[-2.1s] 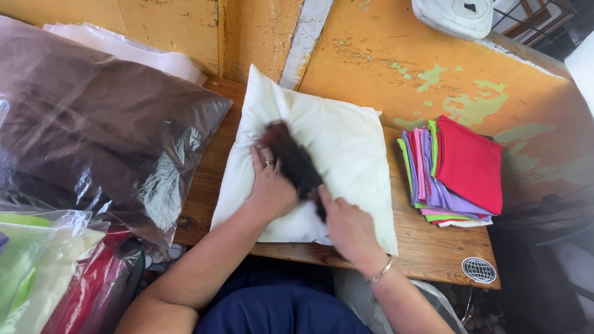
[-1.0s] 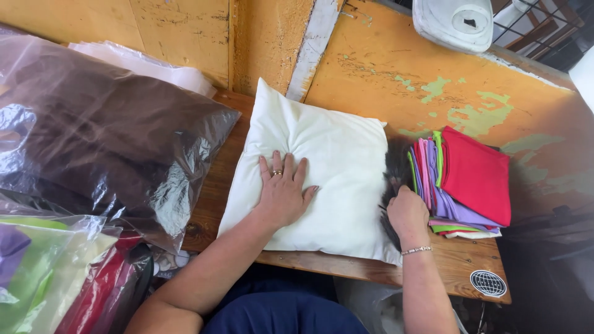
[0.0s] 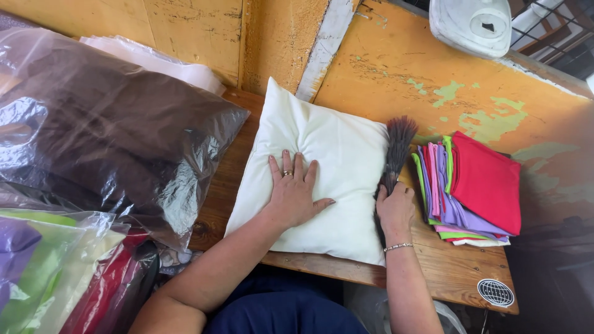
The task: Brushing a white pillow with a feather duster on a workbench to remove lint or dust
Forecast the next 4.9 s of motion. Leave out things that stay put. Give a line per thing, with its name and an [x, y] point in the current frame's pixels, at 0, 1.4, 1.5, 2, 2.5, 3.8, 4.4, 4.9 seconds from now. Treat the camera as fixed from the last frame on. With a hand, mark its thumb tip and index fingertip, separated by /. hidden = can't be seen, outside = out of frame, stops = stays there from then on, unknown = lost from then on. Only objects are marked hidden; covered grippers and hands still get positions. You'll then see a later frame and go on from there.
white pillow: [318, 180] [310, 191] [309, 189] [309, 184] [310, 204] stops
dark feather duster: [392, 174] [389, 184] [387, 195] [371, 186] [409, 185] [395, 181] [389, 169] [339, 165]
left hand: [333, 200]/[313, 163] [342, 208]/[319, 167] [333, 211]/[330, 169] [346, 204]/[336, 165] [336, 226]/[328, 195] [329, 187]/[321, 160] [329, 176]/[309, 142] [329, 178]/[311, 140]
right hand: [383, 188]/[396, 192] [389, 196]/[393, 196] [387, 204]/[391, 205] [375, 219]/[375, 210] [418, 197]/[417, 189] [399, 199]/[398, 195] [400, 185]/[401, 173] [357, 183]/[355, 174]

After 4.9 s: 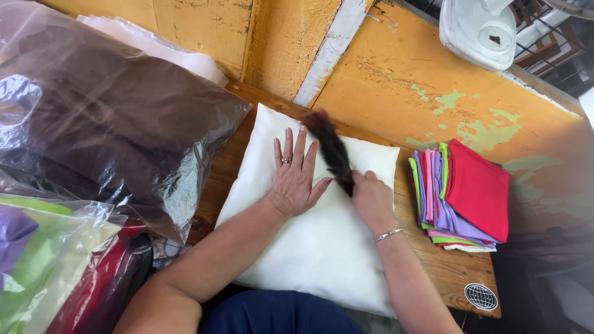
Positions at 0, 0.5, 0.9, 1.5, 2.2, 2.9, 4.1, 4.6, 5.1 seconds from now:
white pillow: [316, 206] [310, 206] [330, 183] [323, 193] [323, 193] [323, 193] [322, 193] [334, 182] [331, 185]
dark feather duster: [340, 167] [381, 194] [399, 161] [373, 177] [379, 171] [356, 151] [404, 206] [367, 140] [322, 182]
left hand: [333, 180]/[316, 141] [319, 186]/[310, 168] [333, 146]/[336, 142] [345, 189]/[327, 158] [343, 199]/[329, 150] [334, 195]/[320, 145] [315, 197]/[299, 165] [336, 192]/[328, 193] [336, 170]/[318, 140]
right hand: [357, 186]/[355, 176] [359, 209]/[377, 202] [385, 183]/[405, 180] [386, 203]/[383, 201] [383, 184]/[385, 185] [363, 161]/[364, 161] [403, 215]/[404, 215] [381, 158]/[387, 150] [328, 207]/[326, 190]

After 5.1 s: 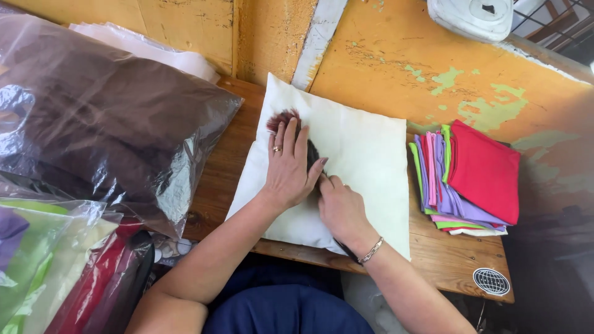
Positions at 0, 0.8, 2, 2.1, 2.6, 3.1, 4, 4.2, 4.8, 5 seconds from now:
white pillow: [325, 174] [311, 196] [309, 195] [309, 195] [309, 195] [309, 195] [306, 195] [311, 191] stops
dark feather duster: [316, 172] [378, 188] [393, 173] [373, 165] [368, 165] [374, 197] [345, 144] [316, 191] [304, 190] [382, 188]
left hand: [324, 158]/[305, 128] [309, 199]/[298, 177] [305, 160]/[290, 124] [304, 160]/[288, 123] [317, 164]/[304, 146] [305, 165]/[298, 144] [324, 173]/[302, 163] [320, 161]/[304, 131] [308, 177]/[298, 150] [309, 171]/[299, 146]
right hand: [322, 196]/[320, 180] [378, 199]/[383, 188] [397, 176]/[396, 176] [377, 171]/[377, 170] [372, 169]/[373, 168] [369, 205]/[381, 200] [343, 155]/[350, 153] [322, 204]/[321, 200] [317, 216]/[313, 198] [384, 199]/[386, 197]

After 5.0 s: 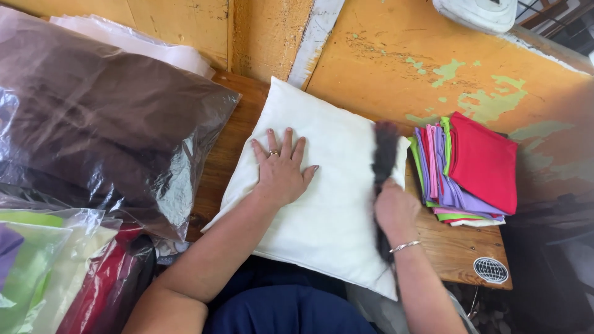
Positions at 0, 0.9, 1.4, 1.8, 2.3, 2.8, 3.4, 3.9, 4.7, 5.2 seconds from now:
white pillow: [316, 186] [316, 186] [328, 188] [326, 195] [326, 195] [326, 195] [321, 194] [315, 184] stops
dark feather duster: [384, 181] [414, 201] [398, 124] [326, 190] [380, 174] [397, 166] [394, 183] [372, 108] [391, 162] [407, 180]
left hand: [312, 167]/[301, 141] [311, 166]/[298, 141] [347, 235]/[326, 200] [329, 169]/[309, 130] [324, 179]/[309, 147] [321, 182]/[310, 150] [318, 185]/[304, 160] [320, 180]/[302, 172] [312, 177]/[305, 151] [312, 178]/[304, 151]
right hand: [387, 192]/[388, 190] [415, 202]/[417, 203] [406, 152]/[412, 146] [329, 201]/[326, 186] [380, 182]/[383, 175] [397, 167]/[400, 165] [396, 192]/[401, 180] [380, 139]/[385, 118] [392, 169]/[396, 152] [406, 184]/[408, 173]

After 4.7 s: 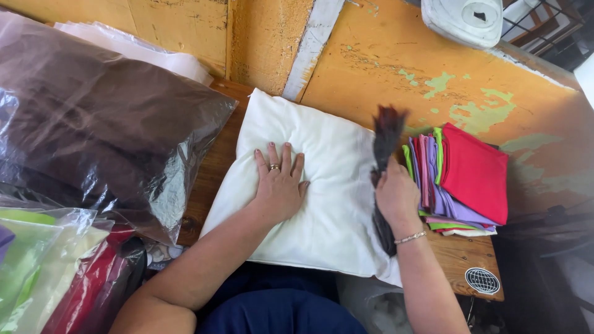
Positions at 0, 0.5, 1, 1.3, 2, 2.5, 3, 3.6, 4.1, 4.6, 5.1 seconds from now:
dark feather duster: [384, 169] [401, 188] [302, 182] [393, 179] [373, 165] [357, 187] [315, 206] [416, 194] stops
left hand: [306, 183]/[300, 157] [305, 184]/[299, 157] [301, 191]/[288, 178] [306, 185]/[299, 157] [305, 177]/[288, 134] [302, 177]/[290, 137] [308, 174]/[295, 145] [313, 182]/[294, 151] [280, 191]/[263, 160] [300, 156]/[294, 134] [317, 174]/[308, 147]
right hand: [385, 176]/[389, 159] [400, 192]/[402, 181] [322, 201]/[315, 178] [394, 173]/[394, 167] [378, 162]/[379, 161] [371, 199]/[367, 182] [336, 237]/[327, 209] [368, 181]/[387, 161] [361, 197]/[381, 184] [349, 167]/[362, 155] [350, 181]/[364, 165]

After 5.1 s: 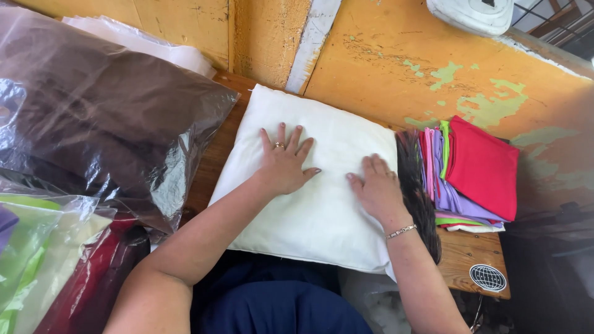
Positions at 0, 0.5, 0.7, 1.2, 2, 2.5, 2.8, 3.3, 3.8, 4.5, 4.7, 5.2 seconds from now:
white pillow: [311, 184] [304, 194] [297, 194] [310, 140] [312, 120] [303, 162] [303, 162] [303, 162] [301, 170] [335, 192] [336, 197] [331, 194]
dark feather duster: [416, 191] [416, 191] [413, 193] [394, 180] [262, 241] [401, 184] [284, 173] [398, 152] [361, 159] [311, 172] [327, 173] [317, 181]
left hand: [317, 168]/[309, 141] [337, 189]/[320, 145] [322, 274]/[346, 213] [326, 122]/[328, 117] [337, 95]/[319, 100] [342, 172]/[336, 149] [327, 194]/[331, 160] [333, 190]/[328, 162] [327, 194]/[308, 151] [335, 239]/[353, 198] [334, 240]/[338, 191] [331, 222]/[341, 179]
right hand: [350, 175]/[366, 160] [364, 189]/[365, 187] [412, 212]/[425, 219] [400, 211]/[403, 206] [283, 248]/[287, 224] [466, 241]/[459, 217] [337, 205]/[326, 189] [416, 183]/[417, 170] [366, 203]/[370, 192] [358, 213]/[351, 198] [374, 207]/[366, 194] [366, 209]/[359, 199]

